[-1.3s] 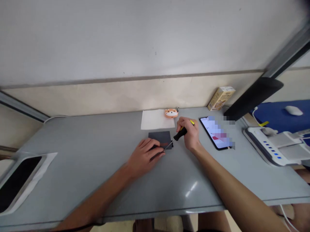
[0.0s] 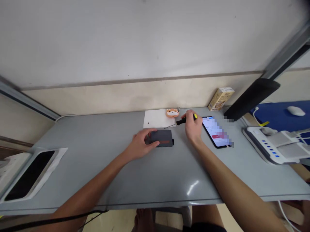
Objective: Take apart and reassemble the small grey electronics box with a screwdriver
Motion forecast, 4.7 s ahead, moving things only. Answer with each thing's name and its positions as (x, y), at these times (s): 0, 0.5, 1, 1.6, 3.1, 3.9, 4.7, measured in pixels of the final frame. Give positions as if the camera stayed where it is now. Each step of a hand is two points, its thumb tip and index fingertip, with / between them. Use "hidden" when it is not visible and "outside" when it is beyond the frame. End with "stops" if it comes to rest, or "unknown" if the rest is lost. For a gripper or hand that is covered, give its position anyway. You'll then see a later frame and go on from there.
black and yellow screwdriver: (183, 121) (178, 127) (175, 131) (169, 139) (182, 121) (187, 126) (170, 138)
grey box cover with red lettering: (160, 138) (149, 144) (148, 144) (148, 145) (147, 146) (158, 139) (165, 141)
left hand: (158, 143)/(157, 132) (147, 132)/(153, 126) (148, 135)/(151, 133) (147, 137)/(151, 134) (147, 120)/(149, 120) (157, 144)/(155, 132) (158, 156)/(158, 133)
right hand: (188, 112)/(182, 119) (180, 118)/(177, 126) (177, 122)/(174, 130) (169, 129)/(168, 138) (187, 113)/(182, 119) (190, 116)/(188, 124) (169, 130)/(169, 140)

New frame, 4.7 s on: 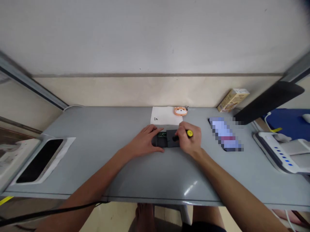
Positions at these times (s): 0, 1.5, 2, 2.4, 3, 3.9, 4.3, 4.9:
black and yellow screwdriver: (180, 136) (191, 123) (199, 119) (174, 128) (172, 128) (169, 124) stops
grey box cover with red lettering: (176, 139) (191, 132) stops
left hand: (164, 153)/(165, 130) (166, 130)/(166, 132) (169, 117)/(171, 118) (152, 130)/(155, 129) (154, 132)/(158, 132) stops
right hand: (180, 127)/(179, 138) (200, 114)/(193, 121) (209, 111)/(200, 117) (175, 120)/(174, 128) (173, 118)/(172, 126) (171, 114)/(171, 124) stops

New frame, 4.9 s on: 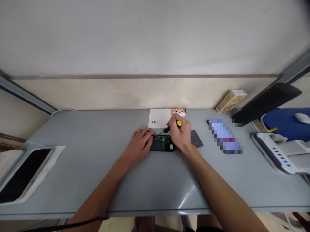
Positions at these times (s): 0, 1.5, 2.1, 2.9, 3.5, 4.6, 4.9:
black and yellow screwdriver: (169, 129) (169, 129) (170, 129) (170, 128) (192, 118) (193, 126) (191, 127)
grey box cover with red lettering: (195, 139) (195, 139) (195, 139) (195, 139) (195, 139) (190, 142) (188, 141)
green circuit board: (164, 142) (164, 142) (164, 142) (164, 142) (164, 142) (162, 135) (174, 166)
left hand: (152, 137)/(156, 136) (152, 137)/(156, 136) (152, 137)/(157, 136) (152, 137)/(156, 136) (162, 124)/(163, 126) (167, 144)/(169, 129) (178, 172)/(182, 156)
right hand: (172, 117)/(171, 127) (172, 118)/(171, 127) (173, 117)/(171, 127) (175, 117)/(173, 126) (202, 111)/(194, 115) (187, 137)/(185, 127) (184, 136)/(185, 130)

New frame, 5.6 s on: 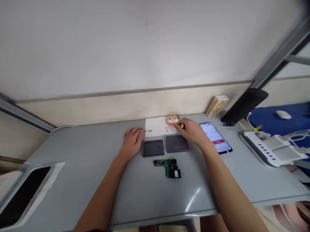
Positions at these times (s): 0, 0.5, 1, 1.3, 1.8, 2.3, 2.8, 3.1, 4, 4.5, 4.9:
black and yellow screwdriver: (183, 126) (179, 123) (180, 134) (179, 127) (181, 130) (183, 130) (199, 135) (211, 145) (180, 167) (169, 147) (170, 148)
green circuit board: (170, 168) (170, 168) (170, 168) (170, 168) (170, 168) (170, 168) (170, 168) (170, 168) (163, 167) (157, 144) (158, 146)
left hand: (143, 133)/(146, 132) (143, 137)/(146, 137) (147, 138)/(147, 141) (145, 136)/(147, 137) (141, 136)/(143, 132) (140, 137)/(142, 136) (143, 137)/(145, 138) (141, 140)/(140, 146) (140, 143)/(141, 142) (141, 147)/(144, 143) (142, 148)/(145, 144)
right hand: (175, 125)/(176, 127) (176, 123)/(175, 128) (175, 140)/(174, 138) (173, 127)/(173, 129) (176, 126)/(174, 131) (180, 124)/(179, 128) (195, 118)/(195, 121) (204, 128)/(206, 133) (169, 176)/(168, 162) (162, 151)/(161, 145) (163, 151)/(161, 146)

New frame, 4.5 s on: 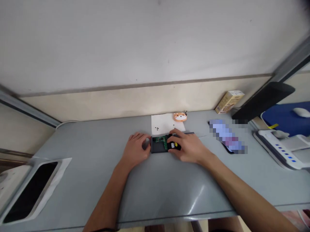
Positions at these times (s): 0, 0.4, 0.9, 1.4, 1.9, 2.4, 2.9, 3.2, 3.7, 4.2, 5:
black and yellow screwdriver: (178, 145) (178, 146) (179, 146) (220, 131) (197, 125) (194, 125) (196, 125) (196, 126) (199, 125) (194, 128) (189, 133)
left hand: (148, 145)/(151, 141) (149, 145)/(151, 141) (150, 144)/(152, 141) (169, 152)/(168, 137) (168, 153)/(168, 138) (168, 152)/(168, 137) (169, 153)/(168, 133) (171, 153)/(167, 133) (170, 153)/(168, 134) (166, 145)/(166, 138) (165, 145)/(166, 144)
right hand: (171, 149)/(169, 143) (171, 150)/(169, 144) (171, 152)/(168, 142) (225, 119)/(221, 114) (205, 112)/(196, 122) (200, 114)/(193, 123) (206, 112)/(197, 122) (207, 113)/(199, 122) (209, 112)/(202, 121) (202, 114)/(196, 125) (194, 118)/(189, 130)

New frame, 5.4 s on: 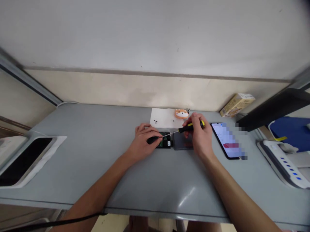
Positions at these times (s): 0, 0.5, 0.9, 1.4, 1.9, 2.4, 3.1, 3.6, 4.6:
black and yellow screwdriver: (187, 128) (184, 123) (184, 125) (183, 126) (182, 126) (174, 125) (177, 123) (179, 123) (182, 121)
left hand: (161, 138)/(163, 138) (165, 148)/(166, 130) (164, 146)/(165, 130) (163, 146)/(166, 134) (163, 147)/(165, 136) (164, 146)/(166, 139) stops
right hand: (194, 114)/(190, 122) (187, 118)/(190, 116) (184, 119)/(189, 117) (183, 121)/(188, 118) (182, 121)/(187, 118) (169, 123)/(176, 120) (182, 111)/(181, 117) (185, 109)/(182, 115) (195, 105)/(182, 114)

